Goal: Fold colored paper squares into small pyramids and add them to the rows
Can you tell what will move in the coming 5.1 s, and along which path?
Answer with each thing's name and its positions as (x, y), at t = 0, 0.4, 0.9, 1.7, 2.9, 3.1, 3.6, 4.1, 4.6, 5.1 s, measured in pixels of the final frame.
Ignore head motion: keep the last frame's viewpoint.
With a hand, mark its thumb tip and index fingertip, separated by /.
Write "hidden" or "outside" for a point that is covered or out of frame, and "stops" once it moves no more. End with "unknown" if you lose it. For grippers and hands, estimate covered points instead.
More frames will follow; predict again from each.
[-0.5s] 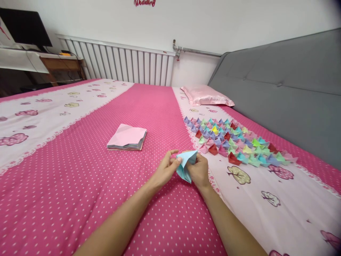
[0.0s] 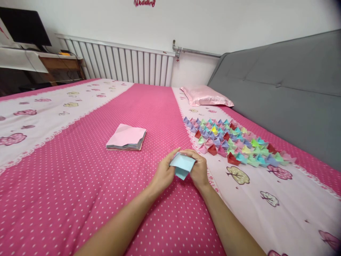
light blue origami paper: (183, 166) (176, 157) (176, 168) (173, 169) (175, 167) (174, 167) (174, 167) (175, 168) (174, 167) (177, 157)
left hand: (176, 166)/(182, 150) (174, 162)/(176, 146) (171, 169)/(173, 160) (173, 179)/(168, 166) (171, 170)/(172, 172) (170, 166)/(170, 171) (166, 164)/(164, 165) (171, 167)/(173, 165) (162, 168)/(172, 168) (175, 165)/(175, 160)
right hand: (183, 159)/(180, 153) (186, 161)/(180, 155) (177, 167)/(174, 157) (178, 176)/(178, 163) (180, 171)/(178, 162) (180, 169)/(178, 164) (178, 166)/(180, 164) (176, 167)/(177, 162) (187, 171)/(174, 162) (180, 159)/(177, 158)

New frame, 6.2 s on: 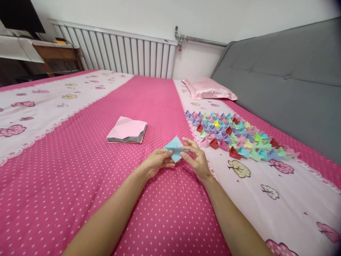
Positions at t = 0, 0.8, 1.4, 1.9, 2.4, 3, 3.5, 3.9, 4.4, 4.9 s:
light blue origami paper: (176, 149) (179, 150) (177, 150) (175, 151) (175, 152) (171, 152) (176, 153) (180, 153) (183, 158) (186, 155)
right hand: (181, 153)/(179, 149) (181, 152)/(184, 145) (185, 149)/(183, 143) (180, 155)/(178, 148) (181, 153)/(179, 150) (181, 153)/(179, 155) (178, 156)/(179, 149) (183, 154)/(181, 147) (179, 156)/(182, 155) (179, 156)/(184, 148)

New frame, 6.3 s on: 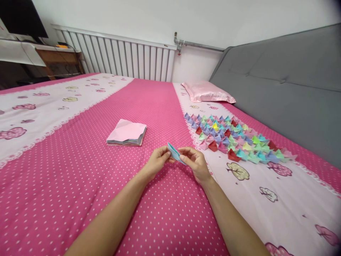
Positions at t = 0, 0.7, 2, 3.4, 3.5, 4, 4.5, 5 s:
light blue origami paper: (176, 154) (182, 160) (173, 163) stops
left hand: (175, 153)/(176, 154) (187, 163)/(189, 156) (167, 162)/(173, 164) (169, 167)/(169, 169) (169, 167)/(171, 166) (168, 166)/(171, 164) (167, 160)/(168, 161) (171, 160)/(172, 159)
right hand: (180, 156)/(179, 150) (181, 157)/(177, 153) (176, 162)/(173, 158) (177, 168)/(174, 166) (178, 168)/(174, 165) (176, 167)/(171, 162) (175, 161)/(174, 160) (176, 160)/(173, 157)

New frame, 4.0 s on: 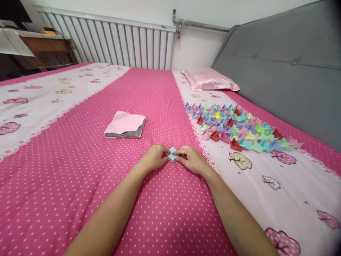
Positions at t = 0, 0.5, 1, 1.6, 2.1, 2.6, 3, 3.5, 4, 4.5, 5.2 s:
light blue origami paper: (173, 154) (173, 154) (174, 155) (175, 153) (174, 154) (174, 148) (175, 150) (175, 149) (174, 147) (174, 148) (170, 144)
left hand: (168, 157)/(171, 155) (166, 151)/(168, 152) (170, 151)/(172, 150) (169, 151)/(172, 148) (162, 155)/(174, 151) (173, 150)/(175, 153) (174, 150)/(173, 146) (176, 151)/(173, 149) (176, 148)/(176, 147) (175, 149)/(176, 149) (173, 145)/(173, 144)
right hand: (176, 158)/(171, 153) (175, 152)/(173, 151) (176, 151)/(173, 148) (180, 152)/(175, 146) (185, 156)/(173, 145) (177, 148)/(175, 147) (180, 148)/(177, 145) (176, 150)/(179, 143) (178, 148)/(177, 146) (177, 150)/(177, 148) (189, 141)/(188, 139)

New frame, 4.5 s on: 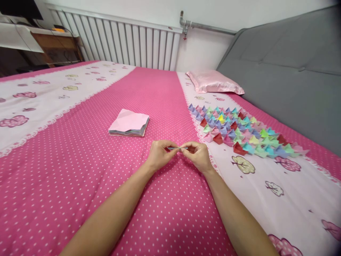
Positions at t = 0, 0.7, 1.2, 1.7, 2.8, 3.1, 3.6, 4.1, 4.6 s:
light blue origami paper: (177, 148) (174, 143) (184, 145) (185, 147) (182, 144) (184, 143) (184, 143) (187, 147) (179, 147)
left hand: (179, 149)/(179, 149) (176, 145)/(176, 144) (179, 147)/(179, 144) (178, 151)/(180, 150) (176, 146)/(181, 144) (178, 148)/(183, 142) (179, 147)/(184, 143) (187, 157)/(188, 141) (180, 145)/(182, 139)
right hand: (181, 150)/(181, 148) (192, 142)/(192, 140) (185, 147)/(185, 145) (182, 149)/(181, 148) (187, 144)/(186, 138) (188, 143)/(188, 136) (188, 144)/(188, 137) (184, 146)/(186, 138) (182, 148)/(177, 143)

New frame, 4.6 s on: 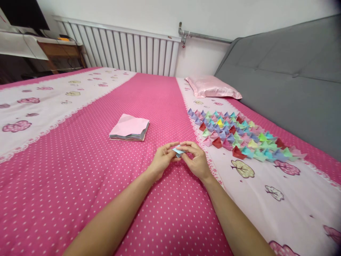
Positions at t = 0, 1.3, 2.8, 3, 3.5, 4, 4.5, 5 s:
light blue origami paper: (178, 151) (181, 154) (176, 156) (175, 159) (174, 160) (175, 156) stops
left hand: (180, 149)/(182, 143) (188, 160)/(183, 164) (173, 155)/(177, 154) (173, 154)/(176, 153) (170, 153)/(174, 153) (167, 152)/(170, 152) (169, 152)/(171, 155) (173, 159)/(175, 158)
right hand: (182, 153)/(177, 148) (183, 151)/(183, 151) (179, 157)/(176, 155) (178, 158)/(177, 156) (175, 166)/(180, 163) (179, 159)/(180, 158) (178, 162)/(176, 160) (177, 164)/(173, 162)

